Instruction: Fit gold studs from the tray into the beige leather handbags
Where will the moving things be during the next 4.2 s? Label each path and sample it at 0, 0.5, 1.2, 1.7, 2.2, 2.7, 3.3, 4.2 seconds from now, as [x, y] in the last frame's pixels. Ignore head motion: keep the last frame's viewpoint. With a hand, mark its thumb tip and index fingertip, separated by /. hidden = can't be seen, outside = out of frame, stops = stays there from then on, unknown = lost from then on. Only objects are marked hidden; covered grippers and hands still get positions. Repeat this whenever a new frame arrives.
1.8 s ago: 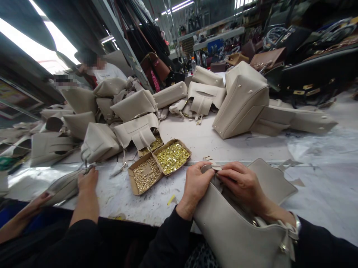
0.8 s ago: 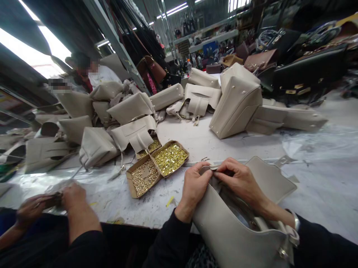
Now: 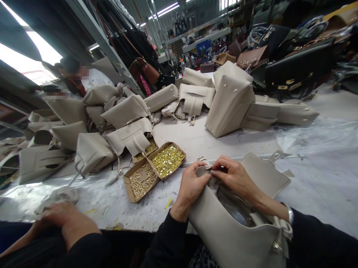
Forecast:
right hand: [213, 171]/[214, 173] [215, 174]/[211, 175] [213, 179]/[212, 180] [215, 179]/[212, 181] [215, 176]/[216, 182] [217, 173]/[218, 178] [216, 171]/[214, 165] [215, 175]/[207, 166]

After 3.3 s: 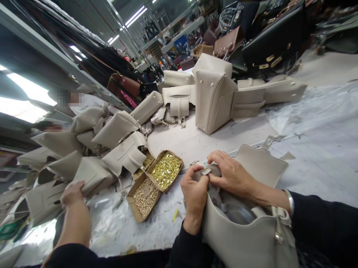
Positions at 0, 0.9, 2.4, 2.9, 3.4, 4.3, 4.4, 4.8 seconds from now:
beige leather handbag with strap: [246, 223] [249, 222] [215, 210] [206, 187] [199, 193] [213, 220] [215, 223] [225, 225]
small gold stud: hidden hidden hidden hidden hidden [151, 179] [162, 177] [195, 190]
left hand: [204, 177]/[204, 169] [205, 183]/[206, 175] [210, 196]/[211, 191] [214, 196]/[215, 185] [216, 193]/[217, 187] [198, 200]/[195, 196] [196, 199]/[192, 197] [201, 198]/[198, 196]
right hand: [213, 173]/[209, 168] [211, 180]/[202, 172] unknown

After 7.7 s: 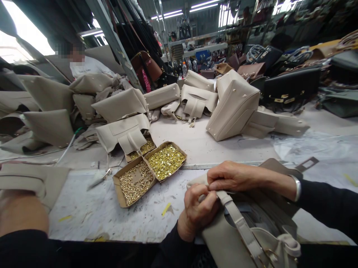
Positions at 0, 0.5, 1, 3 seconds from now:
beige leather handbag with strap: [249, 227] [249, 227] [250, 227] [250, 213]
left hand: [214, 197]/[217, 195] [213, 197]/[216, 194] [214, 198]/[217, 195] [204, 180]/[210, 165]
right hand: [212, 190]/[217, 192] [214, 190]/[217, 193] [210, 190]/[223, 189] [302, 263]/outside

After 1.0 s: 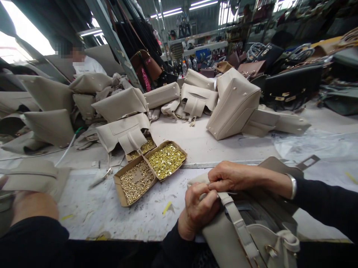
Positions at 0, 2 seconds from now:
beige leather handbag with strap: [250, 226] [250, 211]
left hand: [214, 197]/[217, 194] [204, 179]/[210, 164]
right hand: [210, 189]/[224, 188] [303, 261]/[284, 266]

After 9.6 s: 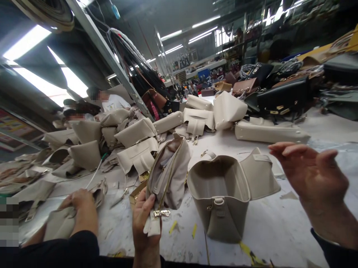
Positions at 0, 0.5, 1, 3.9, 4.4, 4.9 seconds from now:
beige leather handbag shell: [223, 195] [223, 195] [233, 190] hidden hidden [209, 183]
left hand: [155, 190]/[156, 187] [155, 198]/[155, 199] unknown
right hand: [328, 146]/[287, 152] [227, 218]/[220, 195] [223, 221]/[213, 214] [156, 168]/[158, 168] [158, 172]/[159, 169] [159, 171]/[160, 168]

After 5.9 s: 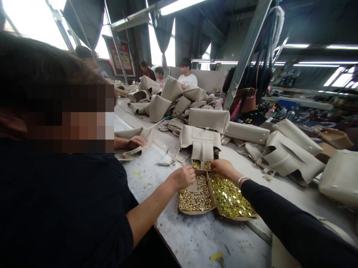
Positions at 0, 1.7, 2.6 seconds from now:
beige leather handbag shell: [291, 249] outside outside
left hand: [194, 177]/[190, 181] outside outside

